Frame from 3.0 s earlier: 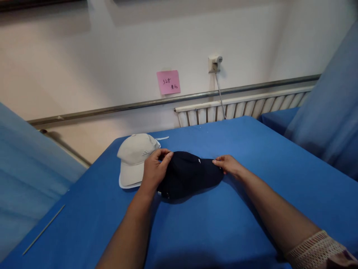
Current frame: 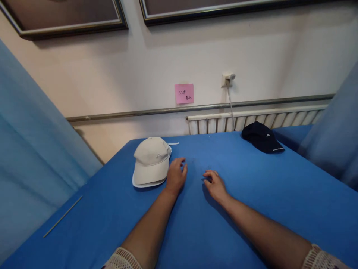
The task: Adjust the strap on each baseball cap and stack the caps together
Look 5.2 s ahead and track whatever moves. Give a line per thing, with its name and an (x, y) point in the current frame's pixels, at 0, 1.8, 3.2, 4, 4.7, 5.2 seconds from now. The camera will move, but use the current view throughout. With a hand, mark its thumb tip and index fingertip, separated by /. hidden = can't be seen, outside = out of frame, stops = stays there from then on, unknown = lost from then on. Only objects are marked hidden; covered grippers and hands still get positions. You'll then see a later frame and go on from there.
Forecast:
beige baseball cap: (152, 159) (207, 175) (200, 158) (198, 159) stops
left hand: (186, 165)/(186, 159) (188, 151)/(187, 155) (200, 182)/(206, 179) (205, 181)/(205, 180) stops

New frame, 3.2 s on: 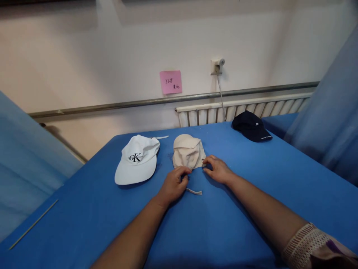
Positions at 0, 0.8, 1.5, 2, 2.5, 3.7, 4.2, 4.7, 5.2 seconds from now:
left hand: (187, 178)/(192, 174) (192, 176)/(192, 175) (190, 174)/(191, 175) (190, 175)/(191, 175) (190, 175)/(189, 175) (191, 176)/(192, 177) (193, 179)/(194, 171) stops
right hand: (205, 170)/(202, 165) (202, 164)/(204, 167) (201, 165)/(202, 167) (199, 167)/(200, 168) (197, 169)/(199, 170) (195, 174)/(196, 172) (197, 172)/(198, 173) (197, 170)/(199, 173) (200, 166)/(202, 169)

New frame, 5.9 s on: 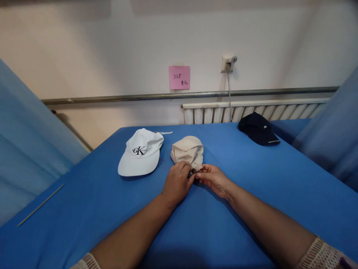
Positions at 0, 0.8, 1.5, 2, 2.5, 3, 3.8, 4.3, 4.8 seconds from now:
left hand: (194, 175)/(193, 173) (196, 171)/(197, 166) (198, 167)/(195, 169) (196, 169)/(194, 167) (194, 170)/(195, 168) (194, 174)/(196, 168) (195, 175)/(195, 170) (198, 177)/(197, 172) (198, 174)/(198, 168)
right hand: (196, 175)/(196, 171) (192, 173)/(197, 172) (191, 174)/(199, 175) (191, 173)/(198, 174) (192, 172)/(198, 174) (197, 170)/(196, 172) (201, 165)/(204, 166) (200, 168)/(205, 169) (197, 172)/(202, 172)

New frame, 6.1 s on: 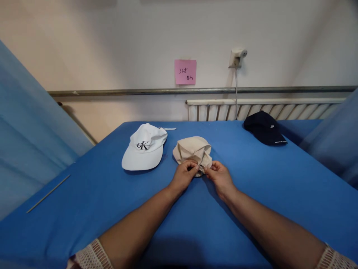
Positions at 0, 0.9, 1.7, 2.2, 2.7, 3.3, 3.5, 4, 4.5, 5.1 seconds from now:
left hand: (199, 167)/(199, 171) (201, 169)/(198, 173) (201, 168)/(198, 172) (200, 169)/(200, 172) (201, 167)/(200, 170) (200, 169)/(202, 169) (202, 175)/(204, 166) (201, 171)/(206, 166) (199, 169)/(204, 166) (197, 169)/(202, 165)
right hand: (202, 167)/(206, 165) (201, 167)/(205, 163) (200, 168)/(203, 166) (201, 168)/(205, 165) (201, 170)/(203, 166) (203, 169)/(205, 165) (206, 166)/(208, 162) (209, 163)/(208, 159) (208, 166)/(209, 159) (208, 160)/(206, 168)

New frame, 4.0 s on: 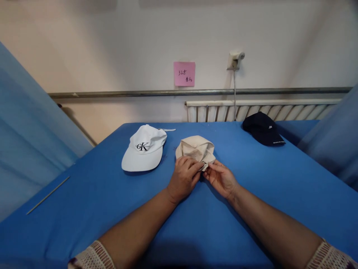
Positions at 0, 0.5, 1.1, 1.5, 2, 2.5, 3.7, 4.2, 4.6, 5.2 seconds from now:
beige baseball cap: (196, 150) (196, 151) (196, 151) (197, 151) (197, 151) (199, 157) (203, 161) (201, 160) (200, 161) (193, 160)
left hand: (200, 171)/(205, 166) (198, 169)/(203, 166) (196, 169)/(201, 165) (199, 173)/(204, 169) (198, 172)/(201, 167) (190, 163)/(189, 159) (189, 161)/(185, 161) (184, 162)/(184, 162) (194, 165)/(194, 161) (181, 156)/(181, 158)
right hand: (208, 163)/(207, 160) (208, 166)/(208, 159) (207, 161)/(205, 168) (206, 164)/(207, 162) (208, 164)/(208, 157) (211, 159)/(214, 156) (220, 155)/(221, 159) (220, 155)/(219, 159) (216, 157)/(216, 162) (206, 164)/(208, 160)

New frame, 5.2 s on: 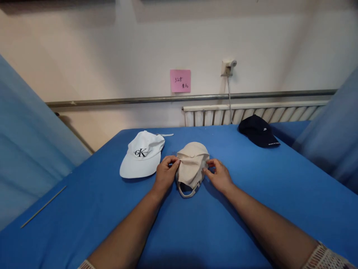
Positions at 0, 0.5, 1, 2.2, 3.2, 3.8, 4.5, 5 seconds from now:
beige baseball cap: (192, 164) (192, 163) (192, 162) (196, 169) (195, 172) (196, 173) (201, 182) (203, 180)
left hand: (180, 161)/(180, 163) (181, 161)/(181, 164) (179, 161)/(179, 162) (180, 162)/(182, 162) (184, 179)/(180, 176) (178, 178)/(177, 183) (171, 169)/(172, 168) (183, 180)/(183, 181)
right hand: (204, 168)/(206, 163) (199, 174)/(200, 170) (197, 177)/(199, 177) (208, 172)/(212, 173) (208, 169)/(206, 162) (213, 161)/(211, 161) (206, 179)/(209, 180) (203, 179)/(207, 183)

